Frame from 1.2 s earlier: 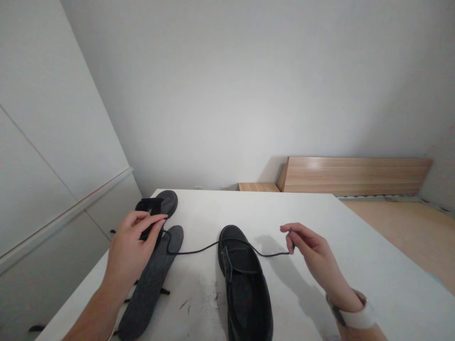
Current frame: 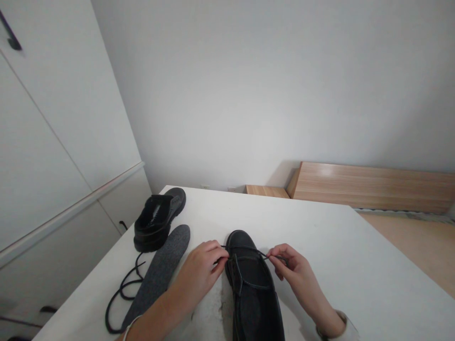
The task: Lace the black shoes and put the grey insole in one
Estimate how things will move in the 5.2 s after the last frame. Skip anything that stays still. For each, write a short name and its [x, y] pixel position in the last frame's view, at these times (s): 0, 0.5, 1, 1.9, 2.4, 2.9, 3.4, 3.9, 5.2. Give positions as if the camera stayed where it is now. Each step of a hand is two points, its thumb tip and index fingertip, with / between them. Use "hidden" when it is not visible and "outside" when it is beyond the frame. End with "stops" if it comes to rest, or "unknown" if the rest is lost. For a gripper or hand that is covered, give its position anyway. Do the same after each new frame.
black leather shoe: [253, 286] [253, 286] [253, 286] [251, 294] [251, 293] [251, 293] [254, 296] hidden [256, 297]
black shoelace: [245, 249] [244, 249] [246, 250] [234, 253] [233, 254] [253, 257] hidden hidden hidden
left hand: [224, 258]/[230, 263] [227, 258]/[234, 262] [226, 258]/[238, 251] [222, 263]/[234, 251] [224, 268]/[232, 259] [213, 259]/[217, 263] [233, 268]/[256, 268] unknown
right hand: [269, 255]/[271, 257] [265, 256]/[265, 260] [263, 266]/[256, 258] [244, 256]/[237, 262] [242, 250]/[238, 254] [314, 234]/[308, 232] unknown

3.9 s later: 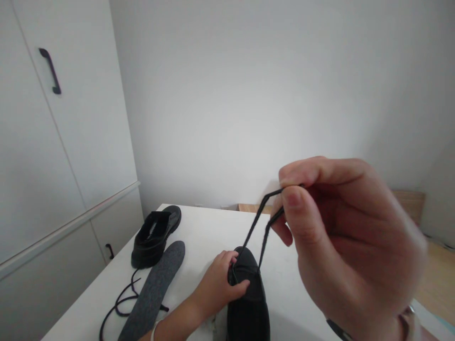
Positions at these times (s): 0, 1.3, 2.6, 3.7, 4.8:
black shoelace: [257, 237] [263, 240] [282, 253] [253, 267] [249, 269]
right hand: [290, 189]/[286, 187] [282, 180]/[283, 179] [304, 193]/[290, 204] [364, 280]/[360, 277] [268, 278]/[263, 285]

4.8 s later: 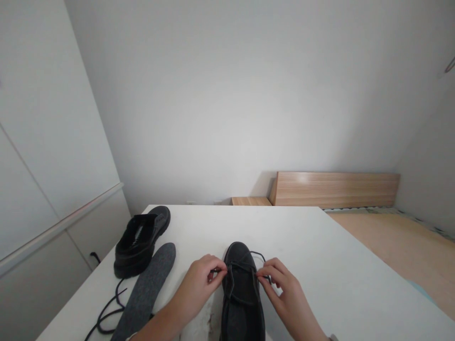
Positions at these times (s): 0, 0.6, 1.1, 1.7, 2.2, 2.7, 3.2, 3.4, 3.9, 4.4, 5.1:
black shoelace: [242, 267] [244, 262] [243, 261] [243, 264] [244, 264] [239, 269] [256, 285] [252, 284] [256, 268] [261, 274] [253, 275]
left hand: [223, 271]/[228, 274] [236, 280]/[237, 265] [221, 276]/[230, 278] [223, 270]/[231, 275] [223, 277]/[229, 282] [231, 242]/[230, 245] [265, 230]/[263, 236] [272, 233]/[265, 242] [274, 243]/[272, 248] [259, 229]/[262, 236] [271, 238]/[281, 226]
right hand: [261, 274]/[257, 282] [259, 291]/[246, 275] [263, 287]/[249, 284] [262, 283]/[251, 283] [262, 283]/[251, 283] [258, 266]/[251, 273] [280, 249]/[274, 254] [276, 236]/[269, 238] [246, 247]/[237, 257] [268, 237]/[261, 237] [253, 249]/[253, 254]

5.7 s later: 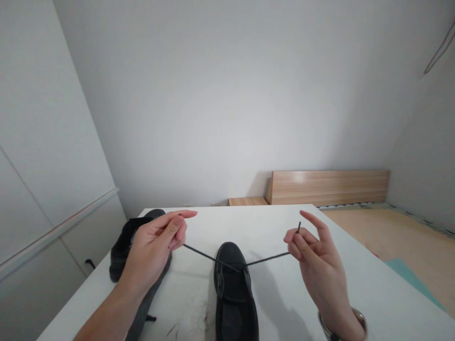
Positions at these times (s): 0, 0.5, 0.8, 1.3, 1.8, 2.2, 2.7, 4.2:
left hand: [184, 217]/[192, 215] [195, 258]/[202, 261] [212, 276]/[217, 282] [216, 275]/[220, 282] [223, 289]/[231, 279] [218, 277]/[227, 279] [228, 261]/[235, 270] [202, 241]/[205, 250]
right hand: [296, 232]/[300, 217] [264, 269]/[263, 276] [254, 277]/[251, 286] [251, 276]/[243, 283] [253, 296]/[235, 285] [247, 279]/[237, 283] [246, 263]/[239, 270] [267, 245]/[264, 250]

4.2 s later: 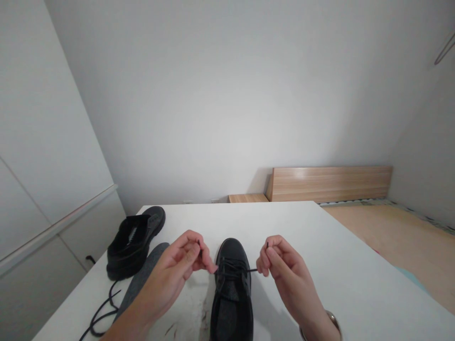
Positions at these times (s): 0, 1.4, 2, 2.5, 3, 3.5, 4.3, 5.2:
left hand: [201, 242]/[204, 251] [219, 292]/[232, 279] [231, 262]/[236, 271] [246, 270]/[247, 278] [236, 286]/[247, 291] [216, 275]/[220, 285] [241, 275]/[241, 269] [234, 284]/[244, 290]
right hand: [270, 246]/[267, 250] [250, 300]/[231, 286] [250, 264]/[245, 273] [246, 257]/[238, 259] [233, 268]/[226, 273] [253, 261]/[253, 266] [238, 269]/[238, 271] [240, 266]/[233, 271]

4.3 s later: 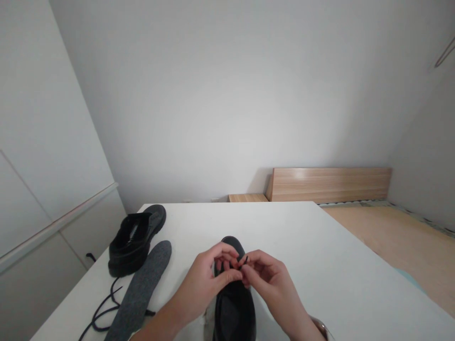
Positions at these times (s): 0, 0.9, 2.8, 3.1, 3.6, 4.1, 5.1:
black leather shoe: [234, 291] [234, 291] [239, 289] [275, 271] [329, 257] stops
black leather shoe: [135, 241] [135, 241] [141, 236] [139, 237] [183, 245] [221, 272] [229, 277]
black shoelace: [239, 266] [238, 269] [234, 269] [270, 249] [326, 240] stops
left hand: [242, 272]/[241, 265] [235, 281]/[244, 286] [128, 251]/[130, 250] [137, 241]/[137, 243] [180, 273]/[185, 273] [228, 302]/[230, 311] [160, 252]/[164, 235]
right hand: [240, 265]/[239, 267] [241, 263]/[234, 268] outside [297, 299]/[294, 304] [339, 276]/[338, 270] [337, 265]/[340, 249] [283, 274]/[271, 267]

